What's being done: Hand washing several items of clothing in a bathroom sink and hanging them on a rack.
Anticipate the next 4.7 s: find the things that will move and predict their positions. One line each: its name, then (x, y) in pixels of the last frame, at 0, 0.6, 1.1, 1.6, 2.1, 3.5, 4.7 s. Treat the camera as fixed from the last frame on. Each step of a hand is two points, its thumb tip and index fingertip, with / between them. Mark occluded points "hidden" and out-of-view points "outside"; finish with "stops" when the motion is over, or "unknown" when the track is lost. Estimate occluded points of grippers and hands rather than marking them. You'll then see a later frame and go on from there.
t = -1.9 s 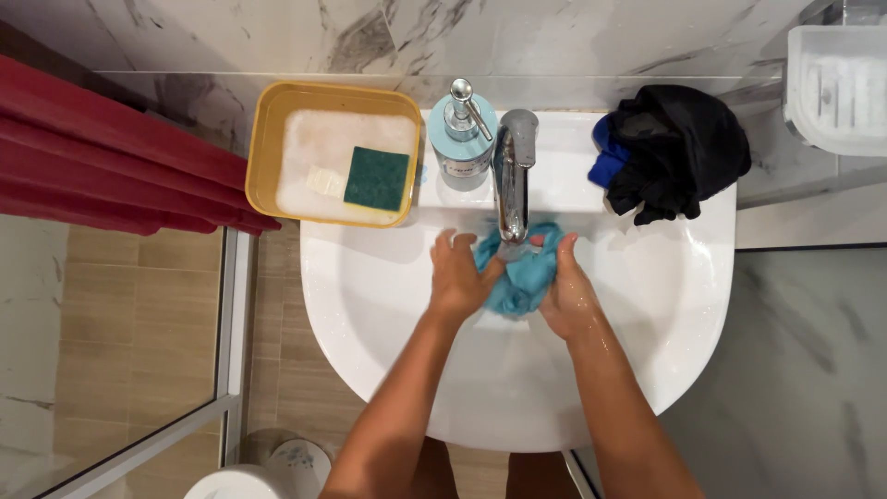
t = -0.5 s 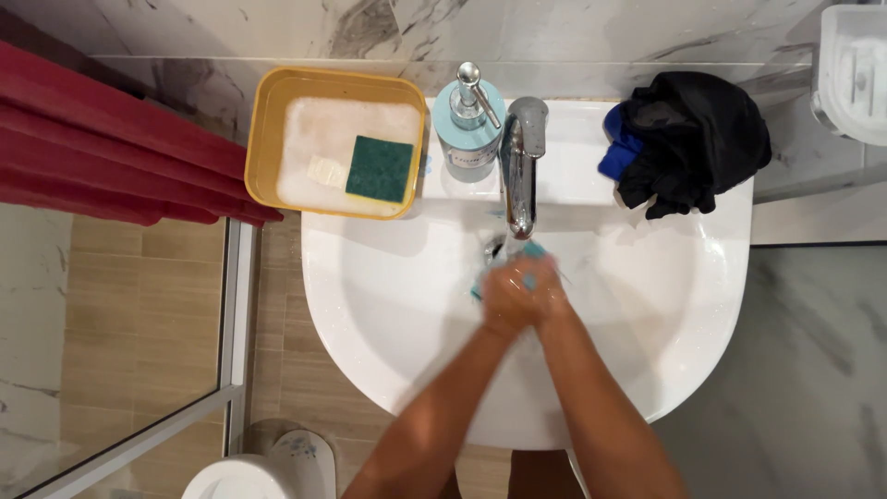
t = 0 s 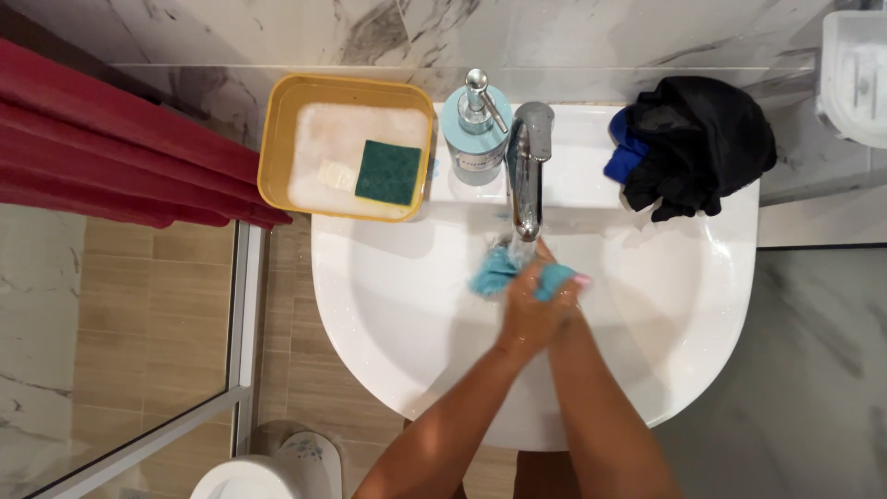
light blue underwear: (518, 276) (512, 279) (505, 280) (510, 272) (508, 284) (542, 281) (540, 277)
chrome faucet lever: (538, 129) (538, 129) (538, 129) (538, 129) (538, 129) (546, 145) (545, 153)
left hand: (552, 268)/(546, 259) (497, 231)/(482, 230) (503, 230)/(482, 238) (498, 251)/(511, 247) (526, 253)/(513, 256) (552, 251)/(542, 241) (529, 305)/(557, 267)
right hand: (547, 242)/(520, 249) (543, 245)/(522, 254) (533, 246)/(510, 260) (554, 253)/(544, 246) (532, 253)/(507, 256) (552, 198)/(567, 148) (598, 250)/(559, 260)

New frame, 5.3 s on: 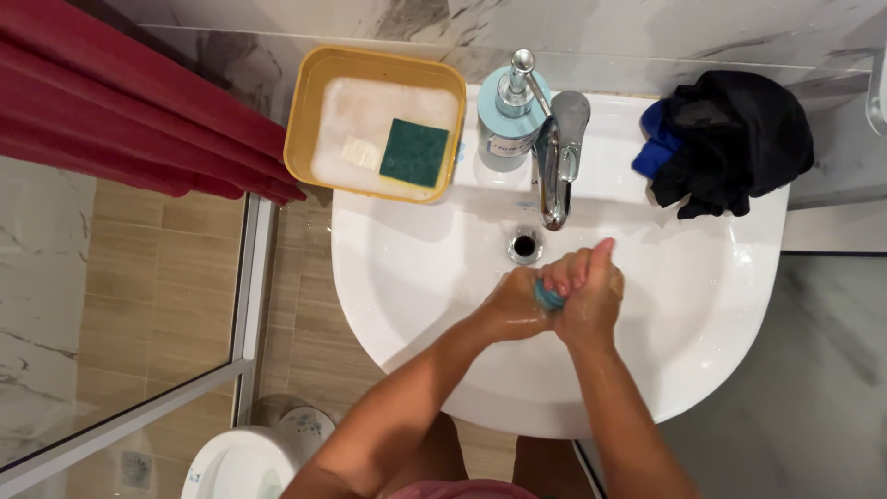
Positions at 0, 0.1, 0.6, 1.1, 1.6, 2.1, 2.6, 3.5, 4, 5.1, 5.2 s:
light blue underwear: (549, 294) (548, 300) (559, 318) (467, 320) outside outside hidden hidden hidden hidden hidden
left hand: (566, 317)/(556, 299) (558, 330)/(554, 313) (554, 345)/(560, 321) (415, 308)/(416, 285) outside unknown
right hand: (620, 241)/(588, 286) (598, 236)/(580, 286) (607, 286)/(582, 299) (501, 335)/(519, 307) (39, 284)/(53, 263) unknown

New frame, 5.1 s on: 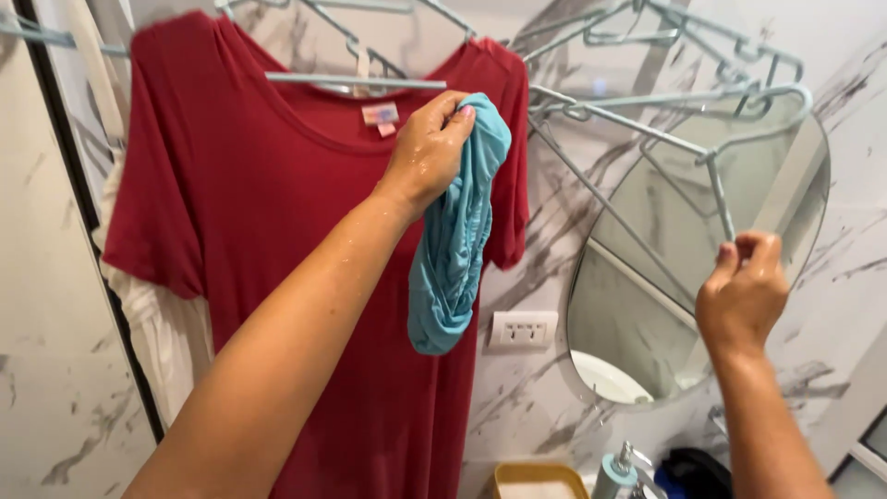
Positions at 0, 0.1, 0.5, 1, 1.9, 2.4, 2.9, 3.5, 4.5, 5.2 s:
light blue underwear: (455, 229) (458, 253) (445, 368) (342, 482) (322, 476) outside outside outside outside (480, 394)
pale blue plastic hanger: (679, 187) (678, 220) (683, 382) (620, 435) (563, 466) (552, 481) (535, 486) (543, 470) (565, 455) (646, 220)
left hand: (467, 110)/(480, 111) (465, 132)/(482, 132) (423, 280)/(449, 283) (376, 427)/(394, 399) (294, 409)/(296, 413) (294, 428)/(295, 433) (311, 409)/(315, 420) (379, 444)/(372, 450) (435, 476)/(441, 453) (516, 238)/(520, 253)
right hand: (731, 248)/(738, 249) (731, 287)/(734, 288) (717, 424)/(704, 428) (662, 466)/(654, 474) (616, 495)/(607, 498) outside outside (601, 493)/(596, 489) (622, 443)/(619, 448) (718, 294)/(789, 261)

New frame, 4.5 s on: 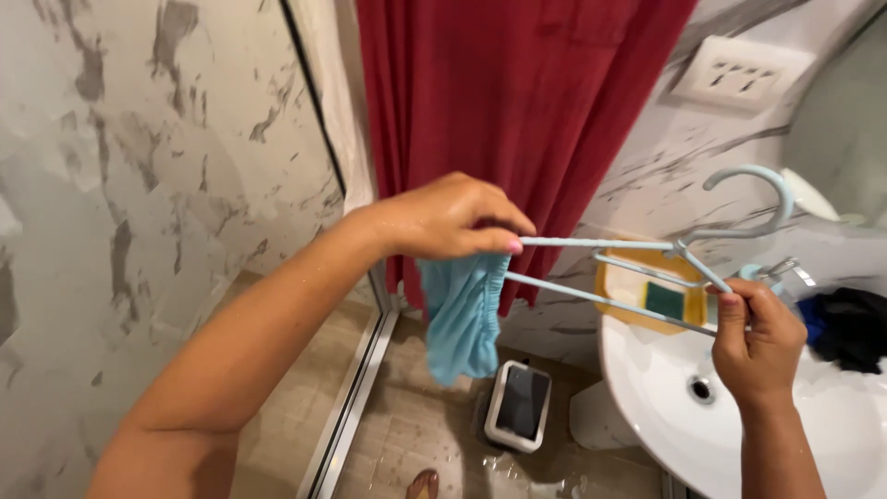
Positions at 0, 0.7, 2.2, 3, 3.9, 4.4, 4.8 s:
light blue underwear: (462, 308) (588, 163) outside outside hidden hidden hidden
bundle of black clothes: (848, 330) (848, 330) (848, 330) (848, 330) (848, 330) (817, 306) (839, 300)
pale blue plastic hanger: (654, 270) outside outside hidden hidden hidden hidden
left hand: (512, 238)/(523, 224) outside outside outside (616, 404)/(622, 414) (712, 407)/(708, 396) (769, 342)/(749, 322)
right hand: (724, 286)/(717, 291) outside outside (818, 144)/outside (692, 454)/(717, 445) (737, 346)/(794, 327) (780, 329)/(806, 320)

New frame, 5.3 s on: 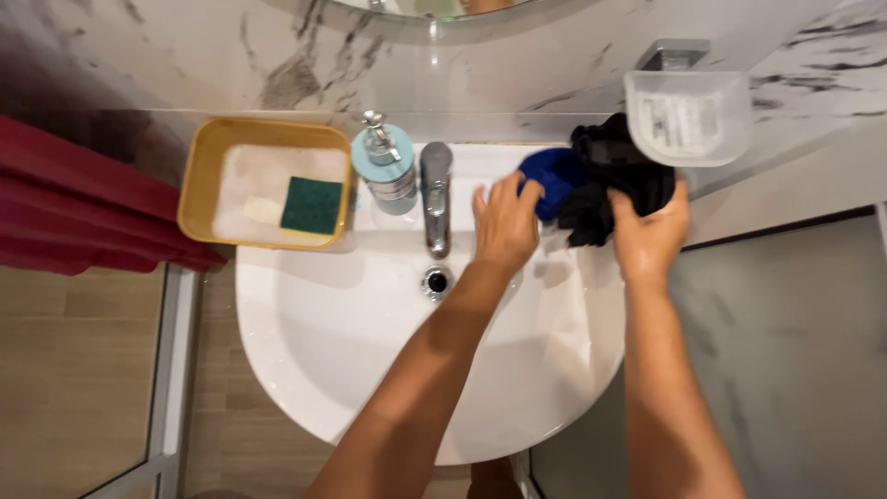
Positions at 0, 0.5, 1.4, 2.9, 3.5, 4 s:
dark blue garment: (553, 179) (445, 320) (440, 309) (470, 316) (477, 302) (472, 304)
bundle of black clothes: (618, 180) (514, 210) stops
left hand: (533, 221)/(536, 194) (414, 336)/(399, 320) (416, 275)/(420, 264) (413, 291)/(400, 294) (437, 300)/(434, 307) (426, 307)/(410, 314)
right hand: (611, 188)/(649, 168) (498, 211)/(552, 154) (464, 284)/(449, 297) (443, 281)/(428, 289) (456, 268)/(435, 281) (432, 292)/(416, 296)

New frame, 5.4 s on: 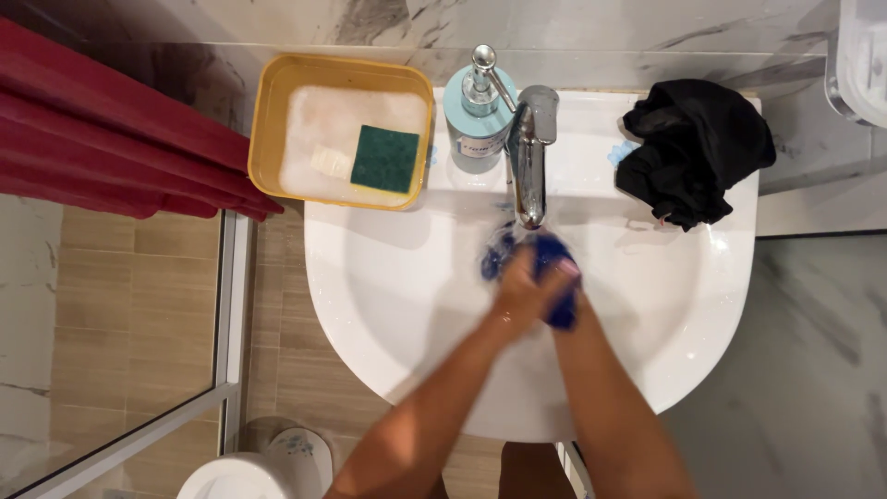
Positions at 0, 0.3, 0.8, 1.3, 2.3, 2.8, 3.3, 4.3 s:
dark blue garment: (541, 274) (515, 266) (514, 261) (511, 260) (508, 278) (509, 269) (518, 265) (521, 266)
left hand: (561, 260)/(550, 246) (544, 254)/(532, 256) (536, 269)/(534, 262) (523, 260)/(523, 263) (535, 234)/(518, 228) (497, 232)/(500, 219) (546, 251)/(526, 235) (480, 218)/(502, 222)
right hand: (550, 240)/(526, 237) (525, 237)/(498, 248) (542, 228)/(519, 238) (519, 228)/(510, 239) (522, 237)/(500, 241) (552, 273)/(505, 261) (552, 247)/(517, 239) (528, 280)/(536, 253)

